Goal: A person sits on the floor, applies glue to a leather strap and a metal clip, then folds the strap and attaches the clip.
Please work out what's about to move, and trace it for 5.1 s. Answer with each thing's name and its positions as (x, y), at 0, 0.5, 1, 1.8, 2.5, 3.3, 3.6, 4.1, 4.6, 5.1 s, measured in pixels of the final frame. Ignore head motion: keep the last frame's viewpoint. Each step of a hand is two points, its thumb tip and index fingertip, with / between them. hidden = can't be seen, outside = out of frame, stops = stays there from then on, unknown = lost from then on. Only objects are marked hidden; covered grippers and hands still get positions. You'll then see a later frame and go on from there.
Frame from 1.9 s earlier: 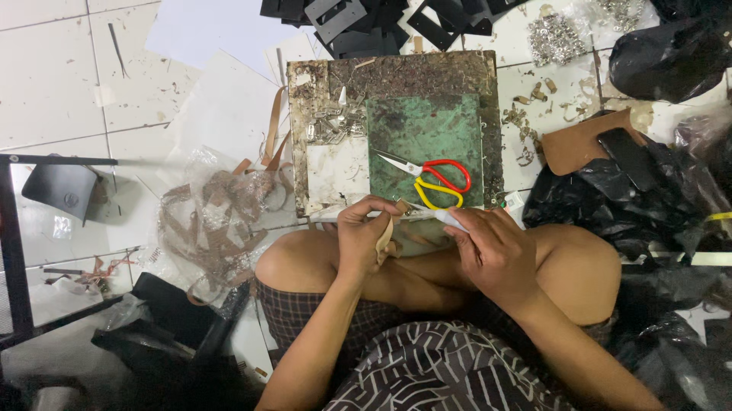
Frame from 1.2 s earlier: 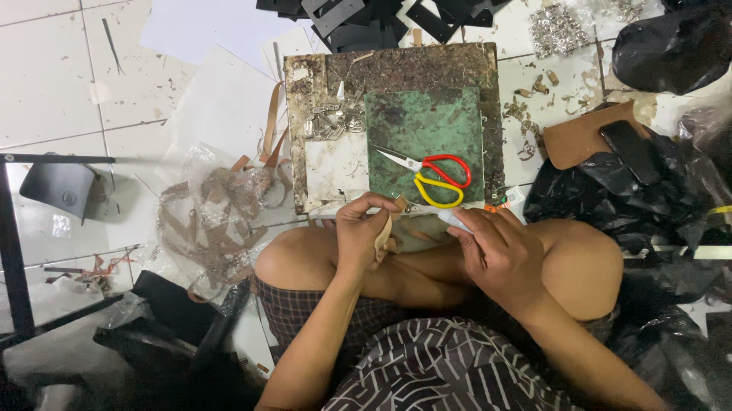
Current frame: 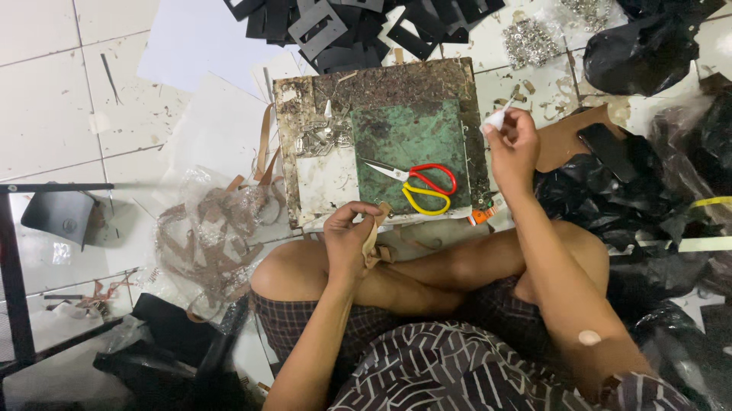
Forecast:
scissors with red and yellow handles: (414, 182) (414, 182) (414, 182) (414, 182) (414, 182) (414, 182) (414, 182) (416, 183) (425, 190) (439, 271)
small white glue bottle: (494, 120) (473, 114) stops
tan leather strap: (371, 242) (371, 240) (390, 235) (407, 248) (406, 243) (403, 240) (404, 251) (408, 236) (396, 241) (394, 243)
small silver metal clip: hidden hidden hidden (408, 223) (408, 226) (422, 235) (417, 244) (384, 215) (366, 210) (374, 208)
left hand: (369, 212)/(373, 208) (370, 213)/(373, 210) (383, 206)/(364, 203) (400, 223)/(382, 210) (406, 222)/(387, 207) (403, 220)/(396, 216) (415, 242)/(415, 247) (389, 220)/(386, 219) (373, 213)/(372, 213) (382, 213)/(381, 213)
right hand: (488, 125)/(501, 118) (465, 118)/(483, 109) (389, 243)/(406, 225) (417, 218)/(417, 211) (420, 216)/(420, 211) (424, 232)/(422, 228) (425, 243)/(417, 246) (426, 188)/(425, 168) (432, 214)/(434, 167) (423, 283)/(425, 281)

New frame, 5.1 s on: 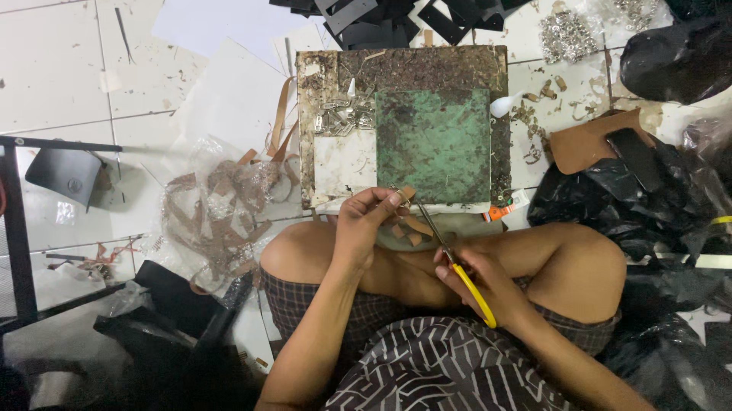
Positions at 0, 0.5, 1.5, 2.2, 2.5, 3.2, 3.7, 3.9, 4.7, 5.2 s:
scissors with red and yellow handles: (454, 263) (454, 261) (452, 261) (448, 149) (454, 153) stops
small silver metal clip: (393, 192) (405, 198) (406, 202) (412, 205) (418, 206) (447, 237) (478, 231) (478, 223) (503, 240) (516, 248)
left hand: (402, 197)/(399, 198) (411, 203)/(409, 204) (412, 206)/(409, 205) (414, 208)/(388, 169) (421, 211)/(403, 182) (445, 246)/(442, 247) (472, 286)/(473, 256) (473, 332)/(487, 327) outside (329, 305)/(327, 306)
right hand: (437, 273)/(438, 271) (436, 264)/(437, 267) (436, 263)/(434, 260) (448, 172)/(450, 155) (423, 223)/(430, 207) (453, 240)/(455, 231) (490, 228)/(489, 221) (484, 224)/(479, 218) (617, 138)/(628, 123) (517, 256)/(516, 245)

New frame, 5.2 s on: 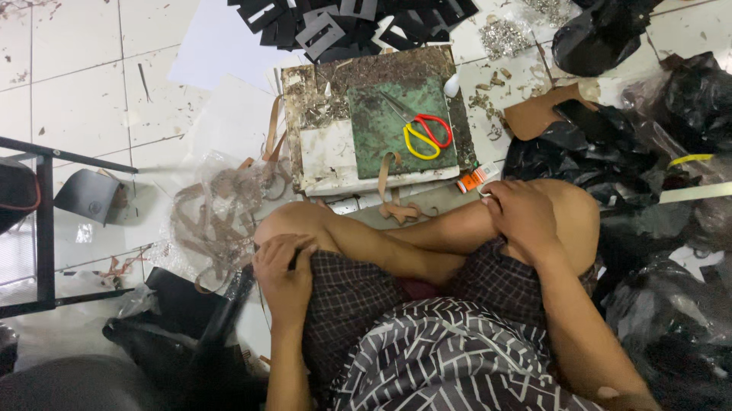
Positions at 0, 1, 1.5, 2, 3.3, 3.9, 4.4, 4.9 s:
tan leather strap: (393, 205) (393, 205) (393, 205) (393, 205) (393, 205) (393, 205) (397, 204) (412, 199)
left hand: (315, 239)/(313, 239) (310, 235)/(304, 215) (309, 240)/(303, 219) (296, 251)/(298, 238) (312, 282)/(280, 266) (350, 305)/(326, 274) (309, 261)/(288, 236) (387, 211)/(388, 173)
right hand: (487, 201)/(485, 194) (512, 91)/(527, 83) (530, 100)/(522, 103) (510, 95)/(504, 83) (419, 309)/(424, 273) (426, 211)/(426, 225) (406, 147)/(395, 153) (409, 166)/(404, 172)

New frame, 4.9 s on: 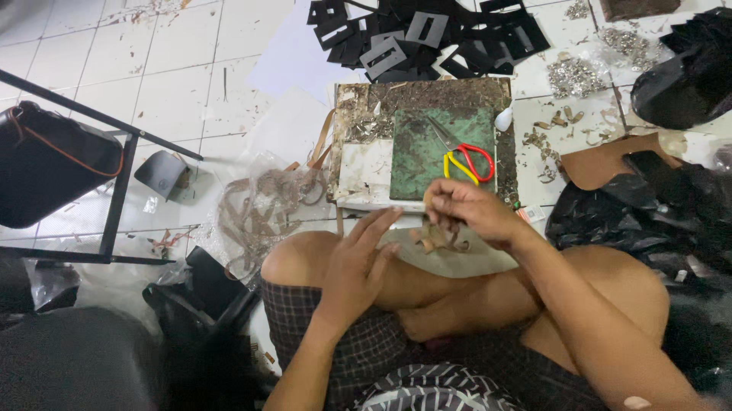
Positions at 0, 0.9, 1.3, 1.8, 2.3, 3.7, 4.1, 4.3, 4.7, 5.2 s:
tan leather strap: (436, 233) (436, 235) (434, 234) (433, 232) (438, 237) (440, 237) (439, 239) (434, 238) (450, 233) (474, 232)
small silver metal clip: hidden hidden hidden (395, 155) (432, 188) (440, 198) (438, 198) (436, 197) (433, 186) (423, 174)
left hand: (396, 241)/(403, 204) (377, 120)/(391, 106) (379, 136)/(386, 137) (401, 153)/(394, 152) (433, 191)/(437, 182) (436, 201)/(437, 198) (440, 203)/(438, 197) (438, 201)/(441, 196) (430, 191)/(434, 191) (422, 181)/(425, 180)
right hand: (432, 200)/(427, 205) (447, 181)/(448, 191) (444, 178)/(445, 187) (444, 180)/(435, 167) (438, 180)/(446, 186) (436, 177)/(439, 185) (434, 191)/(440, 189) (436, 190)/(435, 184) (494, 144)/(489, 144) (498, 121)/(514, 119)

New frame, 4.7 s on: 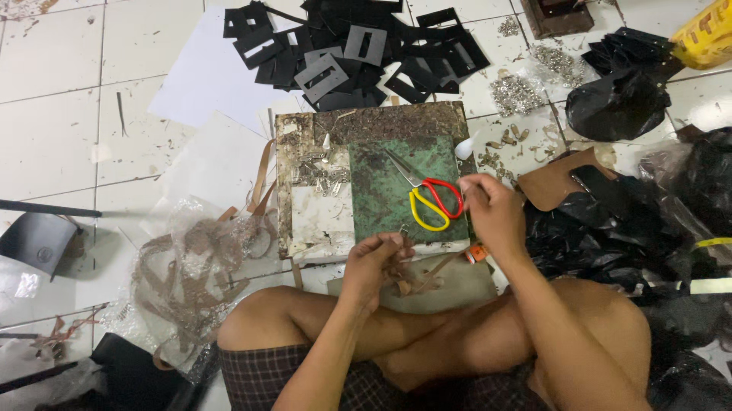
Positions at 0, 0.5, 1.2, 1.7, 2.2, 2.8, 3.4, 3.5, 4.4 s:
small white glue bottle: (464, 148) (470, 147) (450, 224) (436, 229) (436, 228) (436, 226) (435, 227) (436, 226) (462, 207)
tan leather strap: (426, 279) (443, 265) (427, 284) (418, 281) stops
small silver metal clip: (403, 232) (390, 219) stops
left hand: (401, 239)/(404, 237) (390, 228)/(392, 225) stops
right hand: (466, 184)/(459, 183) (459, 151)/(473, 147) (444, 227)/(445, 214) (437, 233)/(436, 219) (440, 234)/(439, 221) (442, 232)/(441, 220) (445, 233)/(439, 220) (445, 232)/(442, 220) (454, 216)/(460, 206)

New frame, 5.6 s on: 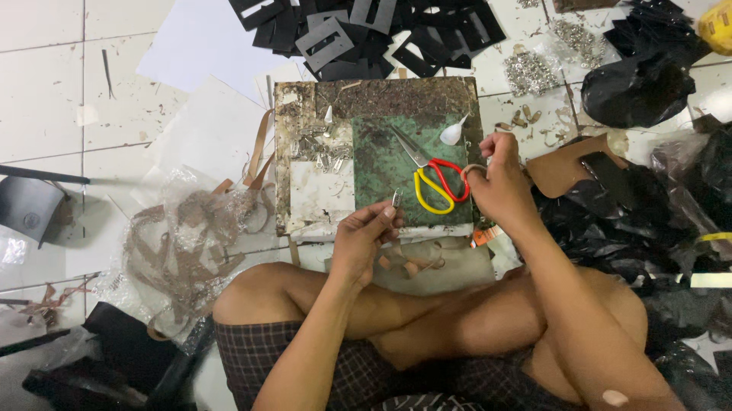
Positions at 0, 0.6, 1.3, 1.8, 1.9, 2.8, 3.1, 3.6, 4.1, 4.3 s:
small silver metal clip: (396, 200) (404, 205) (401, 202) (402, 203) (408, 206) (420, 214) stops
left hand: (392, 211)/(393, 205) (400, 215)/(403, 210) (400, 213)/(403, 209) (398, 213)/(402, 209) (404, 217)/(407, 212) (417, 224)/(420, 217) stops
right hand: (472, 168)/(486, 147) (444, 217)/(437, 227) (418, 224)/(416, 216) (438, 208)/(435, 208) (438, 208)/(436, 208) (427, 215)/(433, 207) (426, 214)/(437, 208) stops

